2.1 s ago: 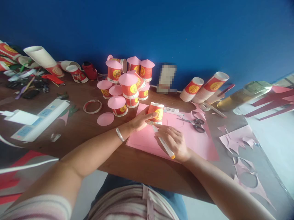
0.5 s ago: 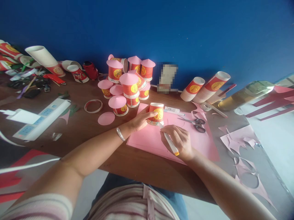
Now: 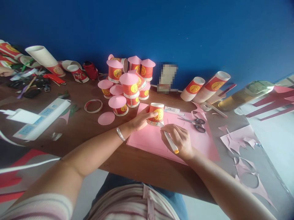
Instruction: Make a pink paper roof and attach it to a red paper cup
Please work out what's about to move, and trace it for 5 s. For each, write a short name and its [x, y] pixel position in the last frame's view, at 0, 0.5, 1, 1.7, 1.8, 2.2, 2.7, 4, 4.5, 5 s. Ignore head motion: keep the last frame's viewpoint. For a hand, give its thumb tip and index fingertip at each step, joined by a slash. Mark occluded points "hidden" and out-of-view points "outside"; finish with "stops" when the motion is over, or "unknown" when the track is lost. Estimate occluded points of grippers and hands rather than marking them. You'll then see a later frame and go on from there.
white glue pen with orange end: [170, 141] [170, 142] [169, 142] [168, 145] [167, 146] [170, 135] [169, 137] [171, 140] stops
right hand: [165, 130]/[162, 132] [164, 131]/[160, 133] [164, 131]/[160, 132] [162, 134]/[160, 137] [161, 135]/[159, 137] [164, 129]/[162, 125] [163, 130]/[160, 125] [164, 130]/[162, 130] stops

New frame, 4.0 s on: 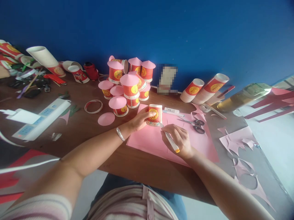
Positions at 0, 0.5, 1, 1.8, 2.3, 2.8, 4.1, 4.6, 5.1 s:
white glue pen with orange end: [171, 141] [170, 141] [172, 140] [172, 142] [173, 136] [170, 129] [169, 142] stops
right hand: [164, 130]/[162, 131] [164, 131]/[161, 131] [166, 131]/[162, 131] [166, 132]/[163, 134] [167, 129]/[164, 126] [167, 126]/[164, 122] [164, 132]/[160, 132] stops

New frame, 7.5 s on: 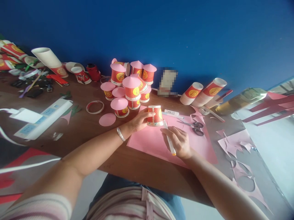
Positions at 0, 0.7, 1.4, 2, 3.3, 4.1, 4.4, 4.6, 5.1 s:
right hand: [165, 132]/[161, 131] [162, 135]/[159, 128] [163, 134]/[160, 133] [163, 134]/[160, 135] [164, 133]/[161, 134] [164, 135]/[161, 136] [165, 133]/[162, 133] [165, 133]/[162, 130] [161, 136]/[158, 134]

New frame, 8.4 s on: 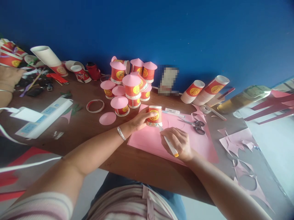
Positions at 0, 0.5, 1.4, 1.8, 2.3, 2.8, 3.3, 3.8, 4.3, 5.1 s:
right hand: [164, 134]/[161, 135] [164, 132]/[160, 129] [162, 134]/[160, 133] [163, 134]/[160, 133] [164, 134]/[160, 133] [164, 132]/[162, 132] [164, 133]/[161, 133] [165, 133]/[161, 132] [164, 135]/[161, 136] [159, 137]/[157, 135]

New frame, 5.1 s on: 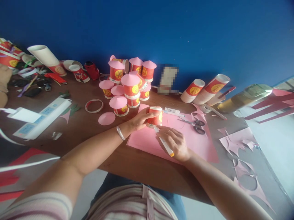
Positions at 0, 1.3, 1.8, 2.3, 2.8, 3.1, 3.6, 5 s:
red paper cup with gold emblem: [155, 117] [153, 115] [154, 115] [159, 112] [158, 111] [160, 111] [156, 117] [158, 127]
white glue pen with orange end: [164, 144] [170, 132] [168, 130] [171, 127] [171, 122] [172, 120] [173, 122] [172, 116]
left hand: [158, 113]/[161, 111] [155, 110]/[161, 109] [156, 110]/[162, 110] [160, 119]/[165, 113] [167, 124]/[164, 116] [163, 122]/[167, 114] [160, 127]/[159, 111] [154, 141]/[162, 130]
right hand: [158, 137]/[156, 135] [165, 131]/[161, 127] [164, 127]/[162, 128] [167, 124]/[165, 125] [165, 124]/[164, 121] [167, 122]/[165, 120] [167, 124]/[166, 119] [164, 124]/[163, 111]

